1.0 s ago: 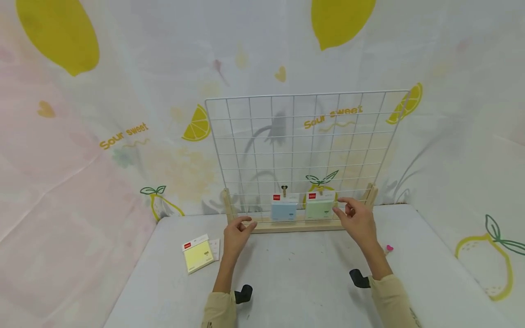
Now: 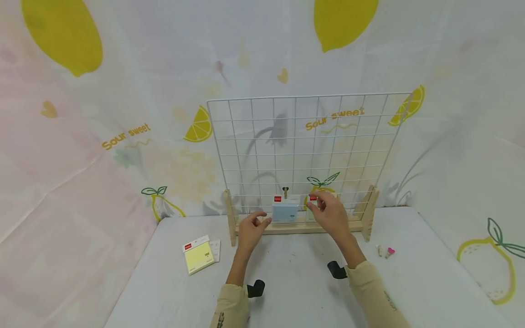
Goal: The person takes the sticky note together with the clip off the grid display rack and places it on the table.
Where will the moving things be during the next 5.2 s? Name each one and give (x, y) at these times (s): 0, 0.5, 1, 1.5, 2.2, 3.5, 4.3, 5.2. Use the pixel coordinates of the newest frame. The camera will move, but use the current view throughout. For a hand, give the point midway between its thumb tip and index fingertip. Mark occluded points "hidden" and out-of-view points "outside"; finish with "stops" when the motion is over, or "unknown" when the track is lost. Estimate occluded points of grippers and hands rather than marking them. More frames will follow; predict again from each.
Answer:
blue sticky note pack: (285, 210) (285, 210) (285, 210) (285, 210) (282, 211) (285, 213) (282, 218) (266, 221)
wooden clip with black ornament: (285, 192) (285, 192) (285, 192) (285, 192) (285, 191) (287, 194) (298, 196) (321, 204)
left hand: (264, 218) (268, 216) (270, 215) (271, 214) (273, 212) (273, 214) (268, 219) (251, 224)
right hand: (303, 201) (291, 198) (284, 195) (281, 193) (281, 191) (281, 194) (290, 195) (314, 207)

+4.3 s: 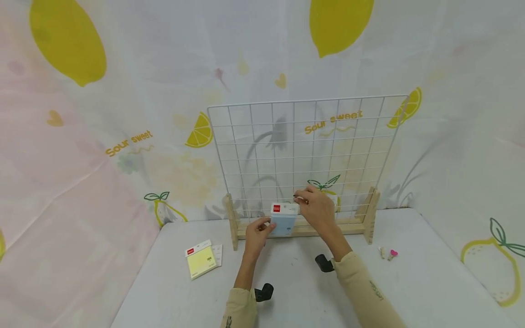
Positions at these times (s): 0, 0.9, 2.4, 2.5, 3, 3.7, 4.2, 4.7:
blue sticky note pack: (283, 220) (266, 224) (222, 234) (218, 235) (204, 241) (190, 252) (189, 258) (188, 262)
wooden clip with black ornament: (299, 199) (322, 207) (356, 223) (359, 225) (374, 234) (396, 252) (398, 263) (398, 264)
left hand: (269, 223) (252, 227) (208, 237) (204, 238) (188, 246) (173, 255) (170, 261) (171, 270)
right hand: (290, 198) (315, 209) (351, 224) (354, 226) (372, 236) (396, 254) (400, 263) (401, 265)

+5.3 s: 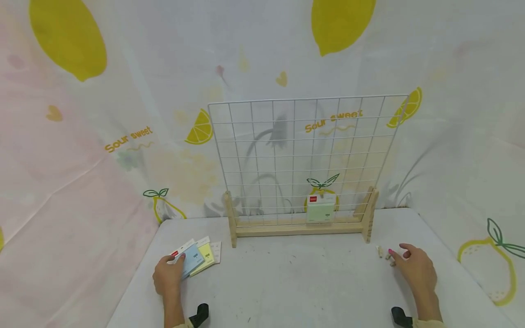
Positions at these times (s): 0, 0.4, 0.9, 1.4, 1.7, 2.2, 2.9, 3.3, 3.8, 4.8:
left hand: (171, 259) (187, 251) (212, 241) (239, 233) (250, 229) (265, 223) (286, 218) (298, 215) (303, 211) (307, 209)
right hand: (394, 251) (386, 243) (374, 231) (359, 219) (353, 213) (344, 206) (329, 196) (324, 194) (317, 192) (314, 193)

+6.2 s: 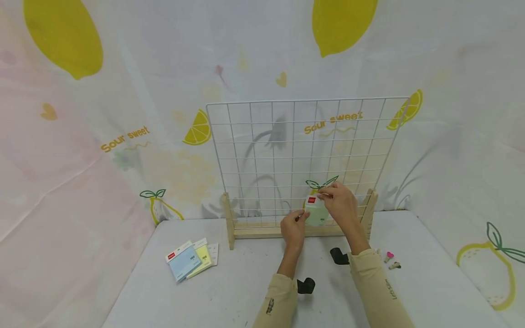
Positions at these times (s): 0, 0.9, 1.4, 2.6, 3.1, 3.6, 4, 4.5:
green sticky note pack: (317, 211) (316, 214) (307, 218) (261, 228) (240, 231) (213, 236) (189, 241) (175, 250)
wooden clip with pale ornament: (322, 193) (329, 193) (337, 200) (356, 217) (359, 220) (371, 223) (377, 226) (384, 230)
left hand: (303, 212) (303, 216) (292, 219) (247, 230) (225, 234) (197, 242) (171, 249) (157, 259)
right hand: (314, 195) (323, 192) (331, 201) (350, 218) (358, 221) (366, 224) (373, 224) (381, 228)

